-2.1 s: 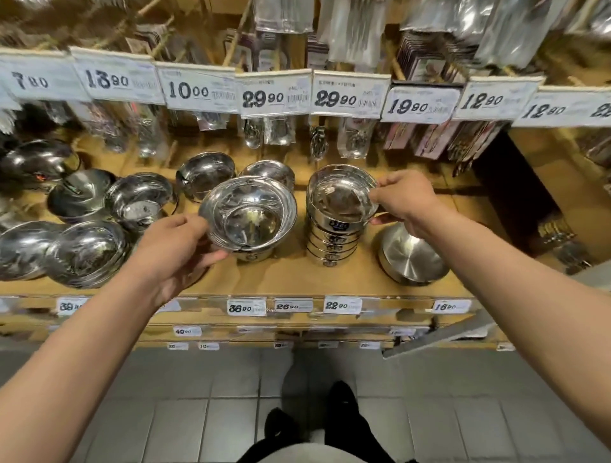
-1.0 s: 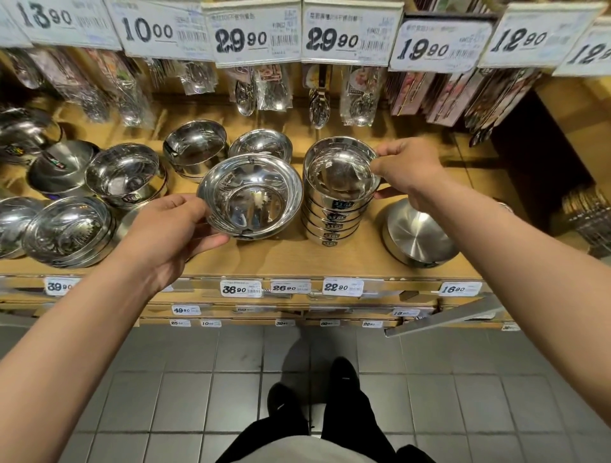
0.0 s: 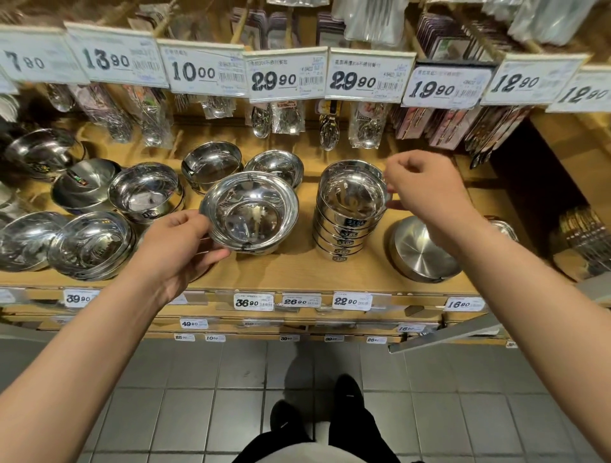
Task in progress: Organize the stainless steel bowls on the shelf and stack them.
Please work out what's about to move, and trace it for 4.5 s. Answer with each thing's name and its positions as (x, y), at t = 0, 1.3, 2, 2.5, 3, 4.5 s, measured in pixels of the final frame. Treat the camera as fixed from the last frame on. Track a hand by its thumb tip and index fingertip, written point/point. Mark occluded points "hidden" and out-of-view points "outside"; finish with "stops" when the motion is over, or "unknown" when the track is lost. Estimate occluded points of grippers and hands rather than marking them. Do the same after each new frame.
wide-rimmed shiny steel bowl: (249, 212) (97, 234) (85, 233) (93, 238) (92, 238) (83, 237)
left hand: (214, 229)/(220, 220) (47, 243)/(51, 241) (49, 232)/(53, 231) (48, 241)/(59, 239) (52, 241)/(57, 243) (40, 200)/(46, 195)
right hand: (392, 170)/(389, 184) (129, 243)/(136, 226) (115, 244)/(110, 245) (118, 243)/(119, 243) (120, 241)/(125, 246) (171, 197)/(166, 198)

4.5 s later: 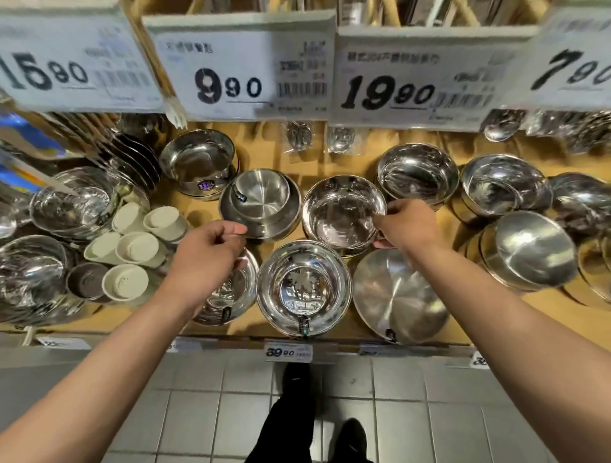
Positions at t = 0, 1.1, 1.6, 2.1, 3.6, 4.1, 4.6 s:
straight-sided shiny steel bowl: (344, 212) (436, 317) (543, 402) (546, 388) (330, 354) (311, 371) (194, 359)
wide-rimmed shiny steel bowl: (232, 286) (232, 286) (232, 286) (232, 286) (217, 283) (194, 303) (10, 320)
left hand: (237, 235)/(246, 228) (361, 329)/(365, 338) (455, 363)/(450, 374) (426, 334)/(426, 332) (212, 309)/(218, 312) (178, 328)/(182, 309) (2, 357)/(2, 355)
right hand: (374, 222)/(372, 223) (484, 328)/(479, 316) (583, 427)/(569, 388) (580, 418)/(570, 386) (377, 378)/(380, 350) (360, 396)/(362, 360) (250, 364)/(250, 348)

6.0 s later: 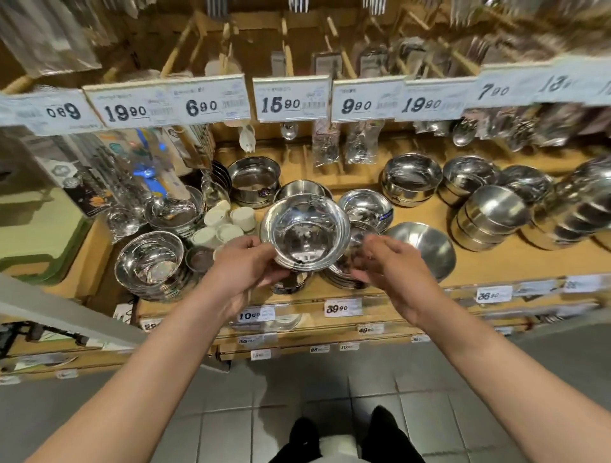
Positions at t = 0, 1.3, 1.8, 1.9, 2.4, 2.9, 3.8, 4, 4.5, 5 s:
wide-rimmed shiny steel bowl: (305, 232) (355, 245) (355, 245) (355, 244) (355, 245) (355, 245) hidden hidden hidden hidden
wide-rimmed shiny steel bowl: (366, 210) (366, 210) (366, 210) (366, 210) (366, 211) (370, 198) (358, 228) (354, 242) stops
left hand: (283, 253)/(281, 252) (325, 259)/(323, 252) (321, 256)/(322, 249) (322, 256)/(323, 250) (311, 234)/(316, 227) (304, 248)/(306, 238) (325, 227)/(332, 218) (323, 241)/(333, 229) (320, 239)/(321, 229) (323, 241)/(325, 228)
right hand: (364, 239)/(357, 241) (384, 243)/(377, 238) (384, 247)/(377, 238) (383, 247)/(376, 236) (394, 202)/(393, 206) (391, 206)/(389, 207) (391, 229)/(392, 222) (384, 242)/(387, 237) stops

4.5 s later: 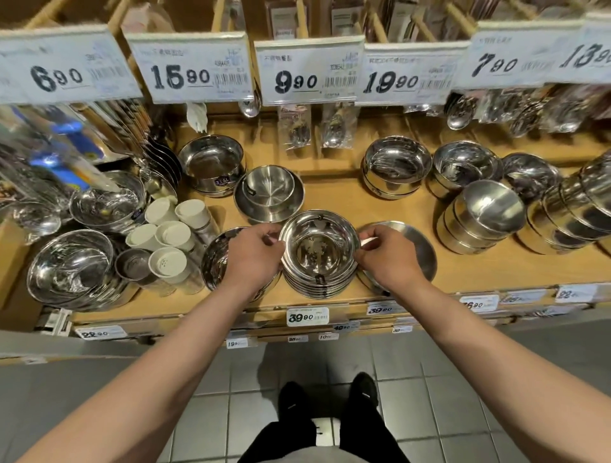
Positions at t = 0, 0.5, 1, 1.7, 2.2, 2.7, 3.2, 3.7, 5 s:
wide-rimmed shiny steel bowl: (320, 247) (317, 247) (324, 232) stops
shallow brushed steel dish: (406, 256) (406, 256) (396, 259) (406, 258) (464, 277) outside outside outside outside
left hand: (279, 242)/(282, 229) (282, 245)/(286, 229) (299, 266)/(289, 253) (304, 251)/(304, 244) (356, 300)/(359, 299) outside outside outside outside
right hand: (354, 252)/(357, 242) (358, 250)/(360, 239) (413, 278)/(424, 273) (424, 284)/(435, 275) (486, 306)/(482, 294) outside outside outside outside

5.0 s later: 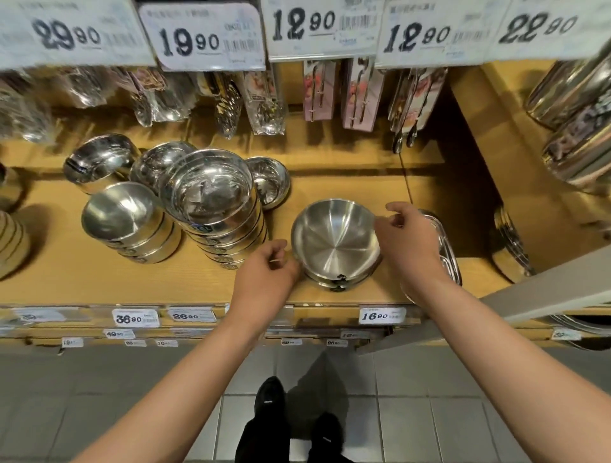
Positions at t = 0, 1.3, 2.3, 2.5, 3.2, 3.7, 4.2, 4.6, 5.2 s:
wide-rimmed shiny steel bowl: (266, 182) (302, 173) (197, 272) (97, 274) (88, 244) (100, 261) (99, 256) (83, 246) (38, 241)
wide-rimmed shiny steel bowl: (160, 162) (160, 162) (160, 162) (160, 162) (160, 162) (175, 166) (174, 164) (132, 158) outside
left hand: (296, 260)/(291, 238) (139, 237)/(141, 227) (63, 206)/(59, 206) (22, 188)/(22, 185) (128, 181)/(119, 185) (157, 179)/(152, 179) (159, 170)/(160, 174) (118, 159)/(110, 163) outside
right hand: (381, 218)/(383, 203) (318, 186)/(320, 184) (227, 313)/(221, 294) (124, 319)/(104, 301) (99, 289)/(105, 252) (113, 300)/(113, 269) (108, 300)/(115, 265) (86, 290)/(103, 260) (48, 278)/(52, 255)

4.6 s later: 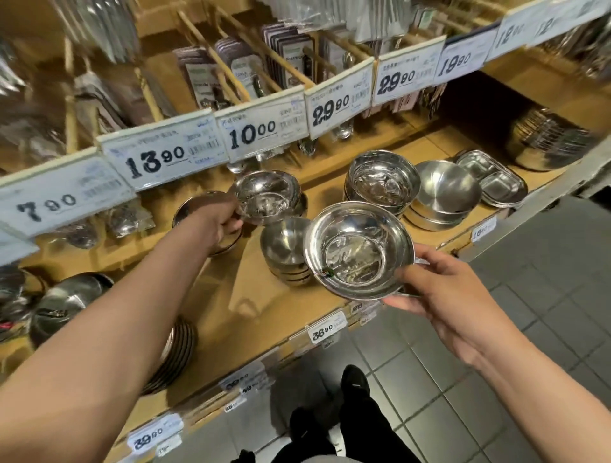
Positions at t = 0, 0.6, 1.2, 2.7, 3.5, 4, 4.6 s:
wide-rimmed shiny steel bowl: (359, 250) (340, 258) (251, 292) (159, 314) (135, 323) (114, 332) (117, 337)
wide-rimmed shiny steel bowl: (264, 197) (206, 248) (72, 395) (111, 345) (96, 357) hidden hidden
left hand: (240, 207)/(242, 211) (168, 271)/(171, 273) (22, 435)/(11, 448) (70, 367)/(70, 354) (72, 360)/(72, 351) (58, 344)/(64, 353) (75, 365)/(62, 365)
right hand: (391, 274)/(385, 250) (378, 273)/(366, 258) (288, 290)/(279, 274) (191, 312)/(190, 296) (171, 314)/(165, 307) (138, 312)/(136, 300) (154, 317)/(146, 300)

